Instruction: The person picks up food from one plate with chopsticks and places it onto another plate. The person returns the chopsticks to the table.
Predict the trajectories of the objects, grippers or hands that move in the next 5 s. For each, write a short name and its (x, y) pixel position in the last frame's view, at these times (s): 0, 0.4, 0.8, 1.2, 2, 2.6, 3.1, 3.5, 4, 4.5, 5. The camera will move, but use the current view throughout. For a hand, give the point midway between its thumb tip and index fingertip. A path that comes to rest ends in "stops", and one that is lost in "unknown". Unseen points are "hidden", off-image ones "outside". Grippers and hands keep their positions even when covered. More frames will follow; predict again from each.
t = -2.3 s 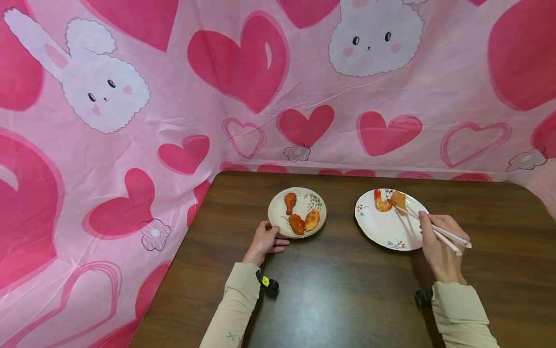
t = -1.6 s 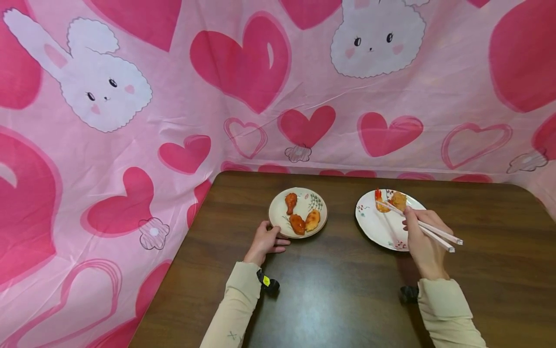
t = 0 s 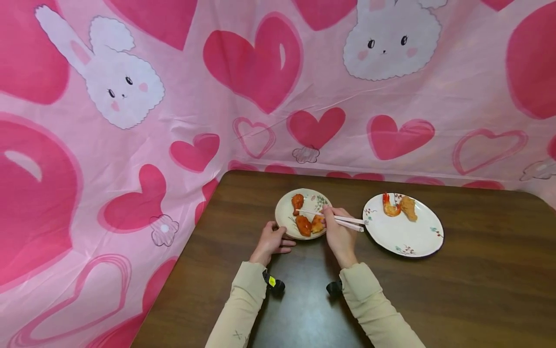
pair of pale pink chopsticks: (331, 218) (327, 217) (325, 218) (328, 217) (326, 221) (327, 223) (328, 224) (329, 226) (331, 225) (334, 225) (343, 223)
red glazed chicken drumstick: (297, 203) (297, 203) (297, 203) (302, 201) (302, 203) (303, 204) (303, 204) (304, 204) (306, 203) (307, 200) (314, 195)
right hand: (324, 209) (321, 209) (316, 209) (318, 209) (315, 214) (316, 217) (317, 218) (319, 220) (321, 219) (324, 218) (333, 216)

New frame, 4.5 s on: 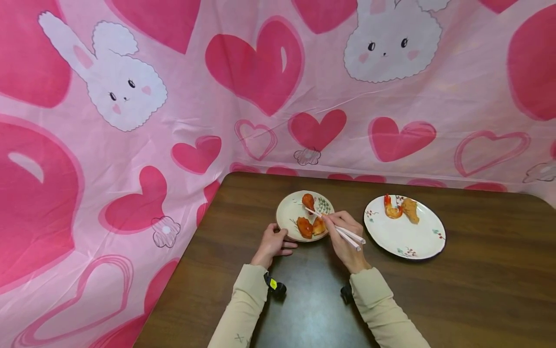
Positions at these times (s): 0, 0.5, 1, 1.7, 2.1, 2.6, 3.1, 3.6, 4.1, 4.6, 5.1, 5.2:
pair of pale pink chopsticks: (335, 226) (344, 225) (361, 220) (393, 222) (409, 225) (417, 228) (419, 231) (417, 235) (415, 236) stops
red glazed chicken drumstick: (308, 202) (316, 197) (330, 189) (357, 186) (371, 186) (380, 190) (384, 199) (382, 207) (380, 211) stops
right hand: (325, 220) (334, 217) (351, 212) (384, 210) (398, 212) (408, 215) (411, 219) (408, 224) (406, 225) (403, 228) stops

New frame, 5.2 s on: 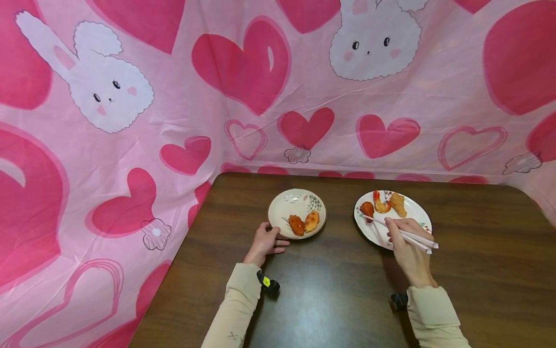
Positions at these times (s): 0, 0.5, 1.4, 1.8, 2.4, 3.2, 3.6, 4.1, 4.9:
pair of pale pink chopsticks: (399, 230) (398, 232) (403, 231) (405, 231) (399, 228) (349, 226) (341, 227) (337, 226) (327, 227)
right hand: (390, 223) (389, 222) (395, 221) (397, 221) (388, 218) (339, 218) (334, 219) (332, 219) (321, 220)

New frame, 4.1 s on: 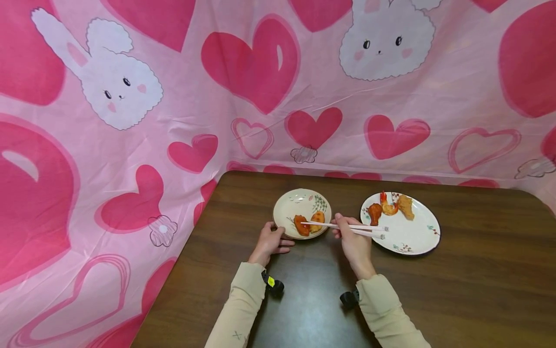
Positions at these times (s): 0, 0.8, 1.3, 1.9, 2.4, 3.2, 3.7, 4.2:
right hand: (338, 220) (327, 221) (325, 222) (330, 222) (332, 223) (333, 223) (335, 223) (341, 223)

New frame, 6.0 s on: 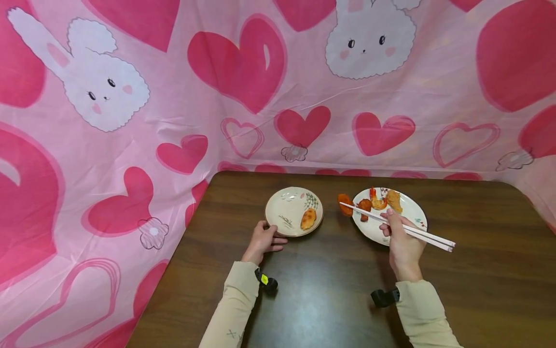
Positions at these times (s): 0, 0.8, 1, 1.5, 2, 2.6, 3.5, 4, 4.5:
pair of pale pink chopsticks: (396, 225) (433, 233) (436, 235) (436, 236) (433, 238) (436, 237) (443, 236) (442, 235) (416, 229)
dark orange glazed chicken wing: (345, 205) (377, 209) (380, 210) (381, 215) (381, 219) stops
right hand: (393, 215) (428, 218) (432, 219) (432, 225) (428, 226) (430, 223) (436, 219) (435, 218) (408, 217)

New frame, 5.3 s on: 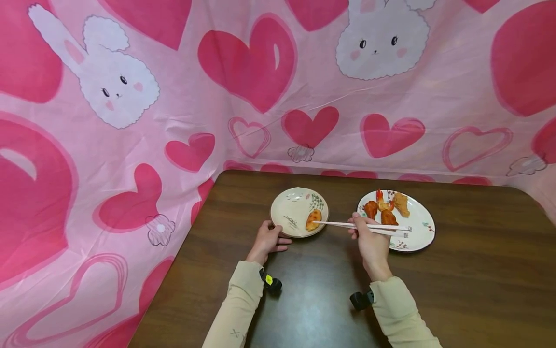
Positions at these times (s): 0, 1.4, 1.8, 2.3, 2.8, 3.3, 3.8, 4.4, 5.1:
pair of pale pink chopsticks: (361, 226) (341, 212) (321, 223) (328, 220) (343, 220) (348, 224) (348, 226) (349, 227) (353, 227)
golden yellow chicken wing: (314, 220) (307, 218) (302, 221) (298, 224) (302, 221) (304, 221) stops
right hand: (357, 218) (335, 203) (309, 220) (315, 214) (340, 210) (348, 213) (349, 215) (349, 216) (354, 216)

